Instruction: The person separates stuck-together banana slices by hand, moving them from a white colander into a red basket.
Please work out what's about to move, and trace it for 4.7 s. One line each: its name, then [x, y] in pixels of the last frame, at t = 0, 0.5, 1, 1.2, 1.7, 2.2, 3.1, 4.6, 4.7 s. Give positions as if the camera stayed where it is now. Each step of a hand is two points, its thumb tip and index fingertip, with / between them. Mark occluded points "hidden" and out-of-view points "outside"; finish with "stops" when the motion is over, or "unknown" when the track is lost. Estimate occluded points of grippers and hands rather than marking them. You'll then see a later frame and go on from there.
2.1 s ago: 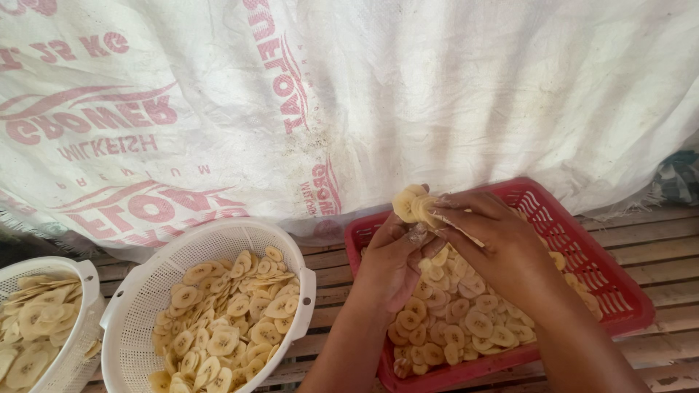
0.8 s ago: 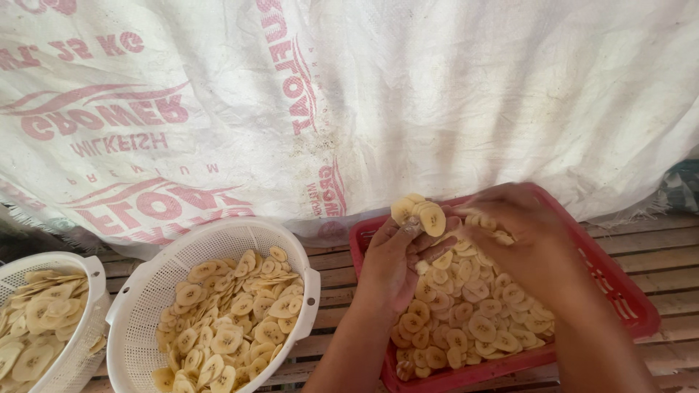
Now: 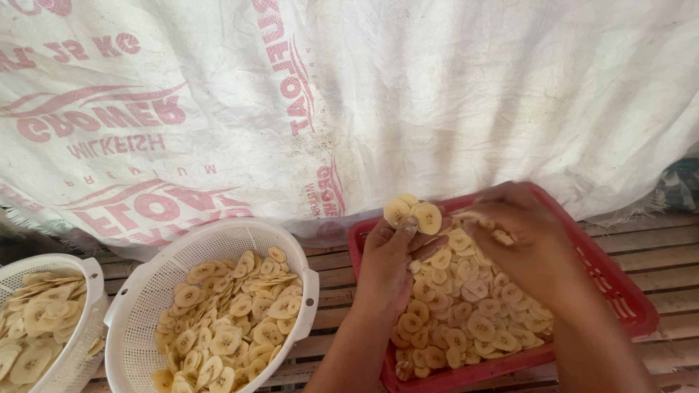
clump of banana slices: [412, 214] [419, 215] [422, 219] [427, 221] [446, 228] [456, 231] hidden hidden hidden
left hand: [408, 216]/[425, 206] [420, 218]/[435, 208] [428, 225]/[444, 218] [427, 223]/[442, 218] [440, 233]/[442, 226] [449, 240]/[440, 239] [295, 285]/[297, 276] [417, 232]/[414, 210] [420, 231]/[415, 207]
right hand: [462, 233]/[457, 215] [463, 216]/[458, 207] [468, 221]/[463, 208] [503, 209]/[495, 203] [473, 232]/[467, 214] [482, 234]/[476, 212] [501, 217]/[503, 208] [454, 224]/[449, 205] [448, 230]/[442, 212]

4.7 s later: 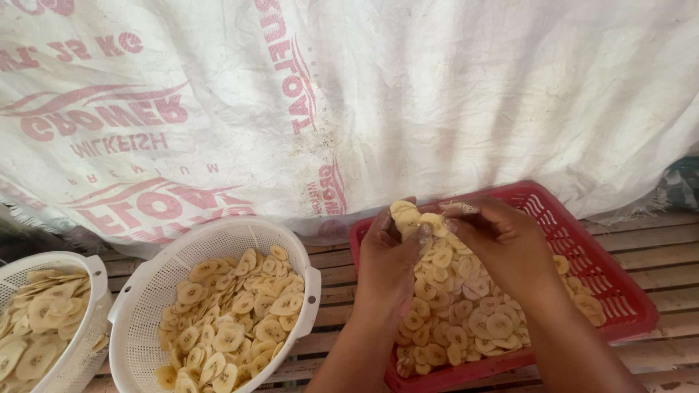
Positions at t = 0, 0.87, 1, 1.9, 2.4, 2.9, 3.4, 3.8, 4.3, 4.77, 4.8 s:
clump of banana slices: [413, 218] [407, 219] [407, 224] [416, 216] [431, 224] [425, 228] [434, 227] [442, 229] [468, 228] [440, 226] [437, 224]
left hand: [424, 227]/[419, 204] [424, 225]/[420, 206] [409, 219]/[416, 208] [402, 225]/[415, 202] [415, 229]/[434, 213] [415, 224]/[432, 218] [416, 223]/[439, 214] [429, 228]/[437, 222] [445, 244]/[449, 228] [425, 233]/[428, 219] [422, 232]/[424, 218]
right hand: [452, 226]/[446, 209] [460, 225]/[454, 211] [462, 221]/[456, 205] [457, 235]/[461, 211] [469, 221]/[462, 208] [442, 250]/[433, 219] [449, 228]/[446, 213] [501, 203]/[496, 186] [495, 207]/[489, 198] [499, 207]/[496, 193] [502, 204]/[501, 191]

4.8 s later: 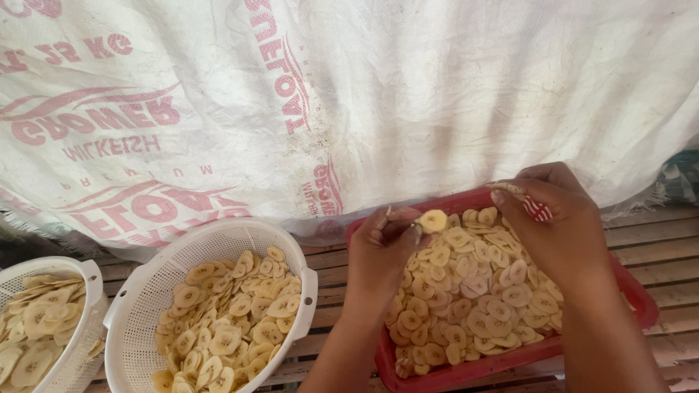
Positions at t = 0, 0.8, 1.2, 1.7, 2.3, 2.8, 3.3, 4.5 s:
clump of banana slices: hidden hidden hidden hidden [259, 276] [344, 237] [403, 226] [417, 240]
left hand: [417, 229]/[419, 215] [422, 260]/[437, 246] [286, 252]/[285, 247] [286, 293]/[274, 279] [251, 267]/[255, 259] [324, 238]/[332, 223] [385, 220]/[394, 212] [410, 224]/[421, 218]
right hand: [498, 200]/[496, 187] [496, 199]/[493, 184] [495, 197]/[502, 163] [492, 199]/[492, 174] [488, 204]/[486, 186] [416, 274]/[405, 244] [476, 214]/[465, 202] [438, 237]/[436, 218]

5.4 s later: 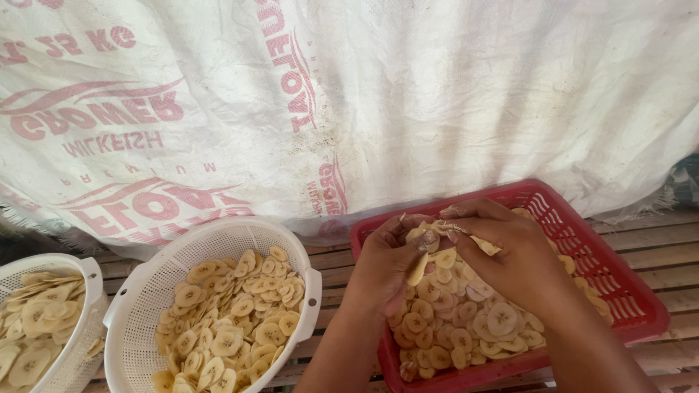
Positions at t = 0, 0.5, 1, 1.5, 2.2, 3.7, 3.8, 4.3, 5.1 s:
clump of banana slices: [425, 242] [424, 242] [435, 238] [425, 231] [419, 228] [436, 240] [438, 235] [442, 239] [433, 236]
left hand: [430, 233]/[431, 224] [430, 236]/[430, 224] [431, 240]/[433, 228] [416, 227]/[416, 222] [411, 223]/[414, 219] [432, 230]/[437, 223] [427, 230]/[433, 224] [434, 236]/[443, 231] [421, 233]/[431, 217]
right hand: [453, 237]/[444, 220] [452, 232]/[444, 218] [473, 209]/[469, 198] [466, 224]/[462, 213] [485, 224]/[482, 212] [461, 238]/[456, 226] [469, 233]/[466, 224] [459, 232]/[453, 212] [458, 234]/[453, 221]

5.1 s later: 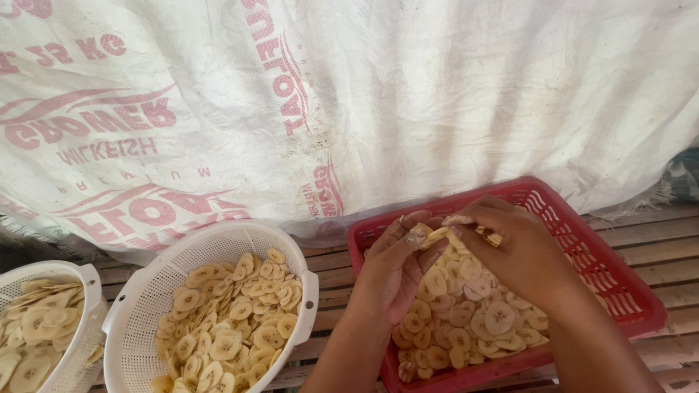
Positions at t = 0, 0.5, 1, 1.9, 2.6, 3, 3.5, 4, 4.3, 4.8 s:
clump of banana slices: [429, 236] [428, 225] [424, 222] [420, 234] [436, 240] [434, 228] [421, 232] [429, 240] [430, 232] [434, 245]
left hand: [417, 232]/[427, 217] [410, 228]/[420, 220] [407, 225]/[414, 213] [433, 239]/[430, 217] [446, 240]/[453, 229] [428, 234]/[433, 227] [427, 230]/[438, 229] [431, 246]/[443, 222] [425, 239]/[440, 227] [432, 242]/[441, 234]
right hand: [454, 233]/[449, 220] [453, 229]/[456, 210] [458, 239]/[456, 230] [453, 238]/[443, 214] [454, 230]/[455, 213] [498, 208]/[496, 197] [485, 225]/[478, 215] [451, 251]/[425, 224] [458, 250]/[438, 226] [465, 230]/[458, 203]

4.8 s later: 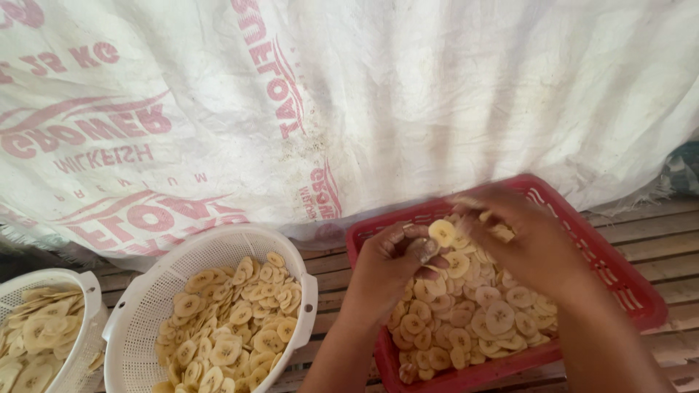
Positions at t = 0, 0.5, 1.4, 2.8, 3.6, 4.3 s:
clump of banana slices: [430, 245] [428, 243] [420, 231] [437, 232] hidden hidden
left hand: [427, 242]/[437, 233] [430, 239]/[429, 244] [413, 238]/[418, 211] [425, 237]/[420, 207] [308, 236]/[305, 224] [257, 261]/[246, 270]
right hand: [461, 229]/[453, 201] [455, 236]/[446, 221] [452, 234]/[455, 209] [453, 230]/[446, 215] [506, 196]/[503, 179] [506, 196]/[503, 179]

